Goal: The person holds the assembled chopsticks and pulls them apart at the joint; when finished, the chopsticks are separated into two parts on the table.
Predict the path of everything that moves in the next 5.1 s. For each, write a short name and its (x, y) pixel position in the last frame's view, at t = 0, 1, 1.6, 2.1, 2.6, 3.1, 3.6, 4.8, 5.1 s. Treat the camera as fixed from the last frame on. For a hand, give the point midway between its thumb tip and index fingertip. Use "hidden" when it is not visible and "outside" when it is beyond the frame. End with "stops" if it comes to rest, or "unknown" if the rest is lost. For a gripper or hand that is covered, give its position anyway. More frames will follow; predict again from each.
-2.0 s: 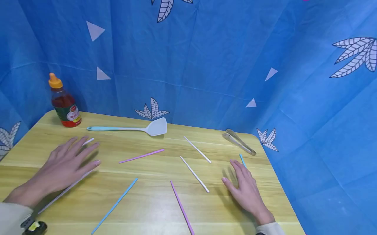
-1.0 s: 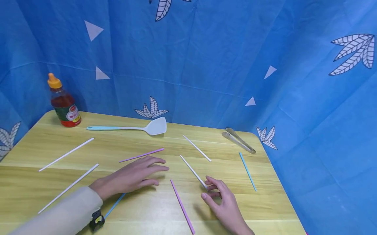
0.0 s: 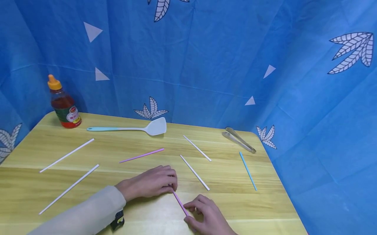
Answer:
pink chopstick tip half: (176, 196) (166, 185) (160, 185) (157, 185) (117, 170) (116, 165) (127, 167) (131, 171) (131, 171)
pink chopstick handle half: (187, 215) (187, 188) (181, 186) (178, 186) (190, 179) (201, 172) (178, 170) (167, 172) (167, 172)
left hand: (176, 190) (166, 182) (168, 186) (166, 187) (133, 171) (128, 164) (137, 166) (139, 168) (138, 160)
right hand: (186, 211) (186, 188) (176, 185) (174, 186) unknown

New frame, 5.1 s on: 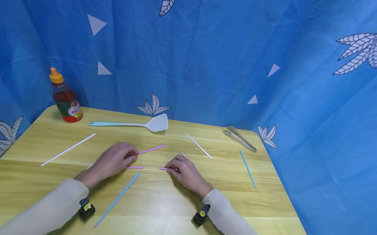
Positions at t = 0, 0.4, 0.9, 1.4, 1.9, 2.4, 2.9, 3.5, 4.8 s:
pink chopstick tip half: (140, 153) (139, 154) (143, 155) (150, 166) (149, 168) (134, 161) (132, 154) (138, 157) (136, 161)
pink chopstick handle half: (155, 149) (154, 148) (161, 152) (168, 166) (168, 168) (194, 162) (187, 158) (169, 159) (167, 163)
left hand: (140, 157) (140, 154) (143, 155) (154, 165) (158, 169) (143, 162) (138, 153) (144, 156) (138, 159)
right hand: (168, 169) (168, 169) (172, 159) (168, 164) (166, 169) (185, 162) (183, 156) (168, 159) (167, 162)

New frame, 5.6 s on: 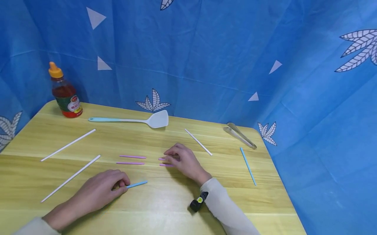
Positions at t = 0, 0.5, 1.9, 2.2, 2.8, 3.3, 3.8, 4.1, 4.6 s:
blue chopstick tip half: (119, 192) (125, 182) (137, 179) (132, 173) (121, 163) (129, 168) stops
blue chopstick handle half: (135, 185) (148, 177) (162, 180) (169, 175) (179, 168) (168, 171) stops
left hand: (131, 186) (140, 178) (146, 180) unknown
right hand: (166, 158) (154, 176) (163, 182) unknown

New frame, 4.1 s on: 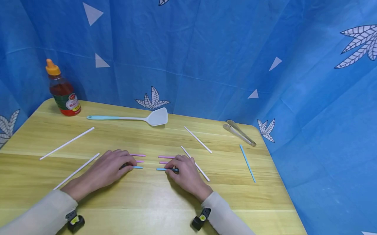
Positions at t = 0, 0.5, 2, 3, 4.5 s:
white chopstick tip half: (187, 153) (187, 153) (150, 170) (143, 165) (138, 148)
white chopstick handle half: (203, 173) hidden (167, 170) (170, 164) (169, 151)
left hand: (137, 166) (137, 166) (154, 167) (150, 166) (143, 148)
right hand: (167, 169) (191, 161) (170, 168) (172, 163) (169, 151)

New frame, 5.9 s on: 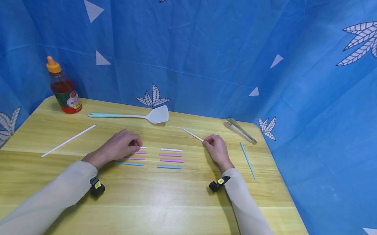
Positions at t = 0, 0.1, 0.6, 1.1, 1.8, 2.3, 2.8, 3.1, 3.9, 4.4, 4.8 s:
white chopstick tip half: (188, 132) (188, 130) (170, 135) (147, 153) (145, 152) (146, 156) (106, 141) (108, 138) (137, 139) (137, 141) (138, 142)
white chopstick handle half: (201, 140) (201, 139) (189, 141) (171, 153) (168, 153) (169, 156) (202, 149) (217, 145) (179, 140) (169, 144) (169, 144)
left hand: (142, 147) (142, 147) (143, 145) (150, 147) (152, 154) (153, 157) (118, 142) (116, 137) (141, 139) (140, 141) (140, 142)
right hand: (205, 141) (205, 140) (191, 141) (172, 153) (167, 154) (168, 156) unknown

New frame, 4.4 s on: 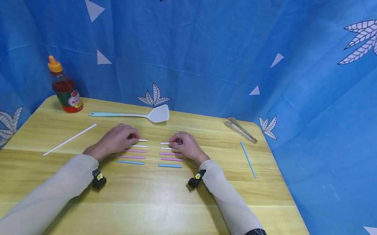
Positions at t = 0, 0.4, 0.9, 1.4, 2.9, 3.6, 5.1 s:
blue chopstick tip half: (253, 170) (253, 170) (253, 170) hidden (221, 148) (168, 162) (148, 160)
blue chopstick handle half: (245, 151) (245, 151) (245, 151) (245, 151) (201, 142) (170, 136) (172, 161)
left hand: (141, 140) (140, 141) (141, 141) (141, 141) (140, 140) (147, 150) (155, 161)
right hand: (171, 143) (171, 144) (188, 138) (236, 149) (215, 146) (170, 156) (169, 159)

